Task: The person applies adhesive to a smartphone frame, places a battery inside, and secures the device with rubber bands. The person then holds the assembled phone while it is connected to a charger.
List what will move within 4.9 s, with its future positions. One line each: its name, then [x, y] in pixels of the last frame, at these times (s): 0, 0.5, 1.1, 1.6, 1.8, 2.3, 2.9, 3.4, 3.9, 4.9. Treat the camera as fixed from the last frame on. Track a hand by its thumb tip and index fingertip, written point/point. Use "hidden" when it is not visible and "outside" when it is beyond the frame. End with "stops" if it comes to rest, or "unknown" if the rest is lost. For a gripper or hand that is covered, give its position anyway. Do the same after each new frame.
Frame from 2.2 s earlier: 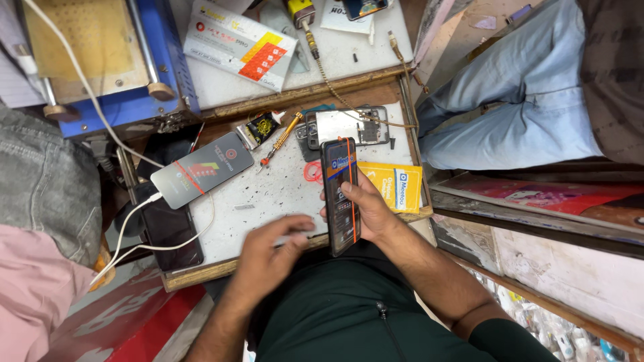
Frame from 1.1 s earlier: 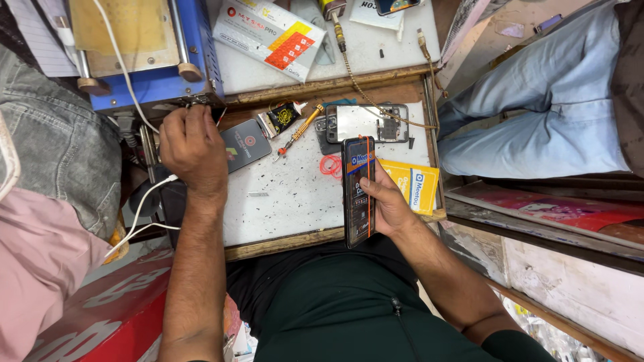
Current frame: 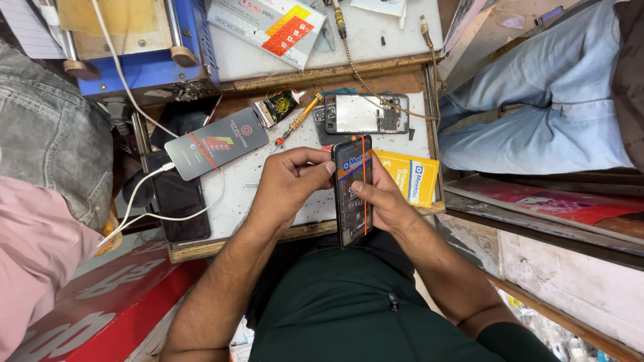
black smartphone with Meetoo screen film: [353, 191] [359, 191] [350, 194] [343, 196] [344, 195] [337, 189] [344, 189] [347, 189] [246, 225] [322, 219]
left hand: [330, 167]/[334, 160] [328, 169]/[335, 168] [311, 165]/[319, 158] [174, 92]/[170, 92] [179, 105]/[172, 105] [304, 217]/[336, 198] [312, 207]/[338, 202] [310, 212]/[332, 203] [210, 201]/[218, 186] [321, 208]/[327, 180]
right hand: [355, 184]/[347, 151] [359, 189]/[357, 149] [347, 192]/[348, 159] [349, 198]/[346, 151] [351, 198]/[349, 151] [350, 188]/[343, 151] [386, 124]/[332, 126] [390, 130]/[345, 123] [375, 169]/[371, 157] [348, 181]/[340, 178]

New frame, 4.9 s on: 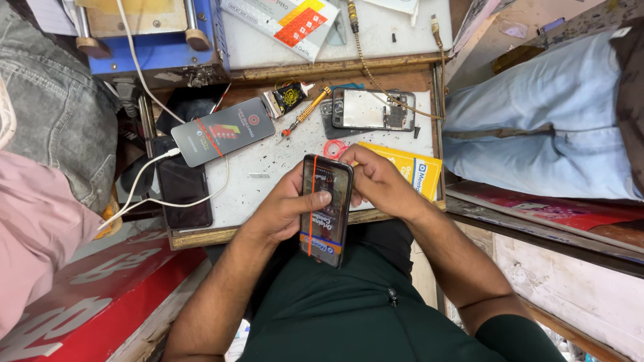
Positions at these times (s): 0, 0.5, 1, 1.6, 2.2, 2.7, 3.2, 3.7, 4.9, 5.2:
black smartphone with Meetoo screen film: [326, 211] [270, 134] [352, 193] [349, 213] [315, 222] [296, 221] [338, 255] [354, 166] [329, 187] [320, 194]
pink rubber band: [347, 163] [309, 180] [367, 187] [362, 212] [323, 222] [303, 221] [339, 270] hidden [338, 189] [327, 195]
pink rubber band: hidden hidden hidden hidden hidden [336, 170] [393, 189] [365, 164] [332, 153] [321, 155]
left hand: [325, 199]/[332, 173] [265, 119]/[250, 88] [352, 199]/[343, 183] [359, 212]/[352, 186] [317, 206]/[319, 182] [295, 210]/[293, 187] [340, 258]/[358, 230] [327, 178]/[333, 163] [331, 176]/[332, 157] [317, 176]/[320, 157]
right hand: [352, 175]/[345, 172] [363, 234]/[359, 228] [411, 167]/[358, 167] [388, 171]/[375, 172] [373, 153]/[367, 158] [342, 172]/[343, 173] [432, 201]/[394, 205] [443, 140]/[393, 123] [360, 156]/[358, 132] [355, 153]/[351, 137]

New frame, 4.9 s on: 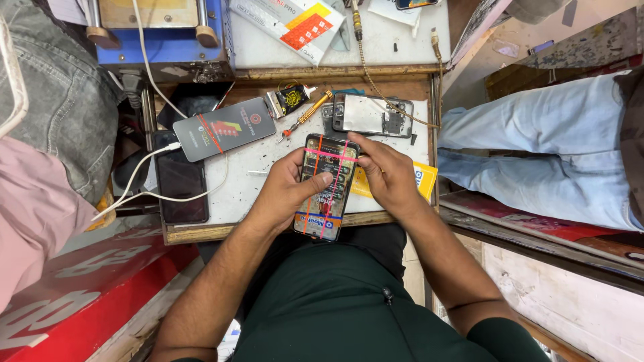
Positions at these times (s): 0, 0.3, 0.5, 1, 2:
black smartphone with Meetoo screen film: [326, 188] [317, 195] [277, 177] [299, 185] hidden
pink rubber band: [335, 190] [324, 196] [283, 175] [307, 185] hidden
pink rubber band: [331, 155] [320, 156] [260, 144] [298, 150] hidden
left hand: [329, 176]/[330, 159] [316, 176]/[319, 158] [278, 177]/[271, 148] [299, 189]/[302, 169] [312, 181]/[322, 165]
right hand: [358, 158]/[357, 135] [353, 156]/[350, 140] [347, 164]/[349, 153] [350, 155]/[346, 157] [385, 207]/[350, 160]

